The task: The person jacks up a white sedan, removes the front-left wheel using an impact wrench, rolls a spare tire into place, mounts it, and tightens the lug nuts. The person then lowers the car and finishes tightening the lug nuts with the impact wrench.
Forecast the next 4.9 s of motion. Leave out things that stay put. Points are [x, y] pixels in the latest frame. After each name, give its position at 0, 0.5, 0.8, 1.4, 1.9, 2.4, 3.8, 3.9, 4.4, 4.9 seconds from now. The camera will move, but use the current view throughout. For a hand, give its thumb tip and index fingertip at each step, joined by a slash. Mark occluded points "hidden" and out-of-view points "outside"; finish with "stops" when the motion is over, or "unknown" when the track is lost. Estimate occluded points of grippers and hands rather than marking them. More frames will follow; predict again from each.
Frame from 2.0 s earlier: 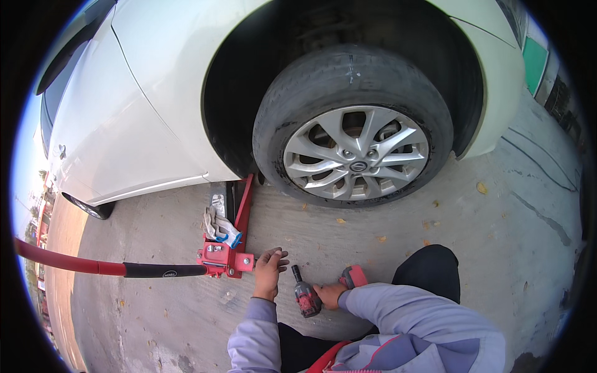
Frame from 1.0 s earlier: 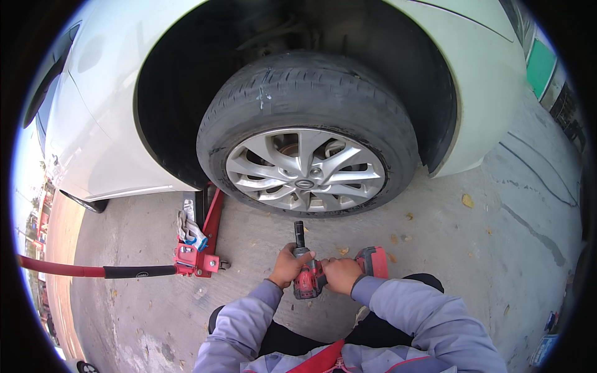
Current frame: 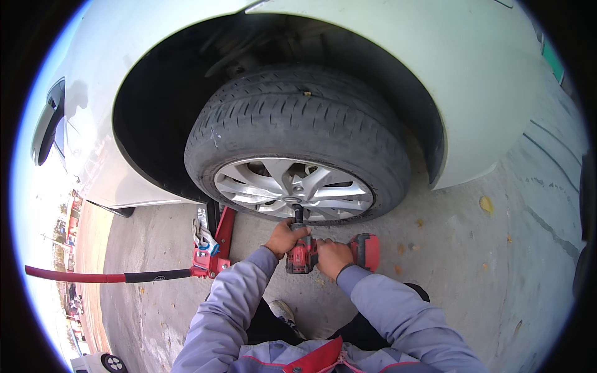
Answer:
red and grey cordless impact wrench: [301, 255] [302, 274] [292, 265] [293, 261] [292, 254] [291, 258] [329, 262] [330, 257] [330, 247] [330, 248]
left hand: [309, 230]/[301, 223] [308, 251]/[301, 244] [298, 239]/[293, 231] [297, 236]/[291, 226] [292, 231]/[289, 213] [291, 237]/[287, 217] [330, 242]/[327, 226] [331, 238]/[329, 223] [332, 226]/[327, 212] [328, 225]/[328, 214]
right hand: [323, 256]/[322, 248] [323, 276]/[323, 265] [313, 269]/[314, 254] [310, 268]/[315, 253] [311, 264]/[314, 246] [310, 268]/[312, 248] [340, 271]/[344, 258] [341, 266]/[345, 253] [344, 253]/[346, 241] [348, 256]/[352, 245]

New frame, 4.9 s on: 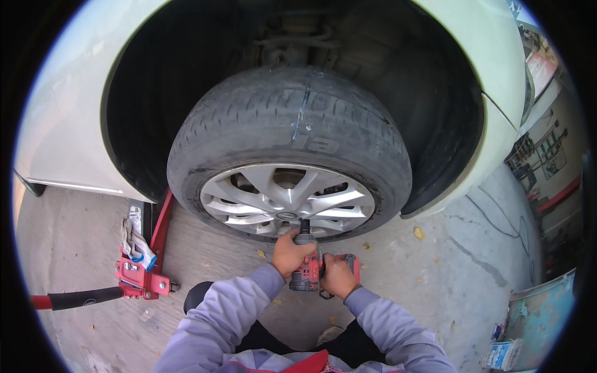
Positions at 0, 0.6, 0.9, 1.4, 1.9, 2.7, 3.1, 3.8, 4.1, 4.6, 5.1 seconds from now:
red and grey cordless impact wrench: [306, 267] [305, 267] [304, 267] [305, 268] [295, 289] [269, 264] [268, 263] [265, 262] [263, 264] [266, 271] [277, 286]
left hand: [314, 244]/[305, 233] [313, 243]/[302, 231] [313, 242]/[301, 231] [311, 240]/[306, 233] [299, 265]/[296, 258] [271, 232]/[273, 229] [270, 230]/[272, 228] [265, 229]/[270, 227] [262, 231]/[269, 229] [259, 220]/[269, 228] [264, 233]/[283, 238]
right hand: [321, 274]/[325, 264] [321, 274]/[324, 264] [320, 273]/[324, 263] [323, 274]/[327, 260] [309, 296]/[312, 280] [287, 269]/[292, 259] [285, 270]/[290, 258] [285, 271]/[286, 260] [285, 274]/[288, 262] [285, 286]/[288, 268] [294, 296]/[296, 278]

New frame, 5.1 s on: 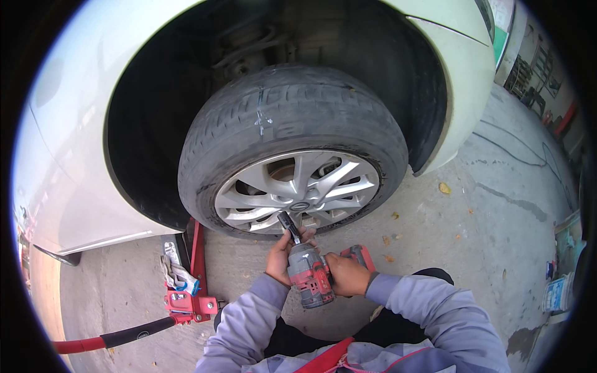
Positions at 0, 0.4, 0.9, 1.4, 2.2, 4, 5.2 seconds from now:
red and grey cordless impact wrench: [311, 276] [329, 273] [328, 263] [327, 251] [330, 252] [327, 243] [331, 271]
left hand: [285, 229]/[304, 230] [311, 225]/[324, 235] [310, 214]/[325, 223] [310, 203]/[325, 211] [310, 206]/[331, 208] [315, 199]/[327, 202] [319, 234]/[330, 239]
right hand: [329, 282]/[328, 264] [346, 280]/[345, 265] [345, 273]/[344, 256] [344, 263]/[341, 249] [316, 271]/[317, 263] [343, 264]/[340, 243] [340, 291]/[332, 275]

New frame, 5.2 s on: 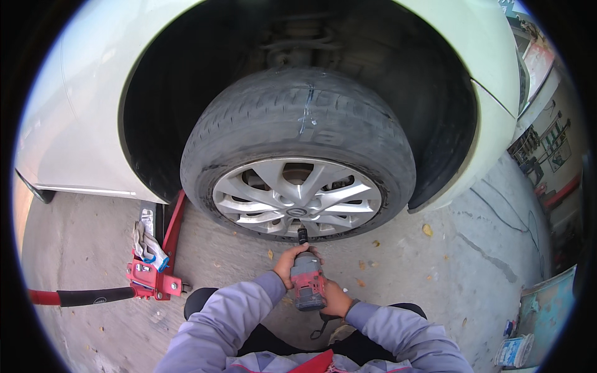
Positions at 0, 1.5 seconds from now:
red and grey cordless impact wrench: [308, 282] [292, 264]
left hand: [306, 244]/[315, 250] [297, 224]/[301, 231]
right hand: [311, 303]/[306, 286] [301, 276]/[302, 265]

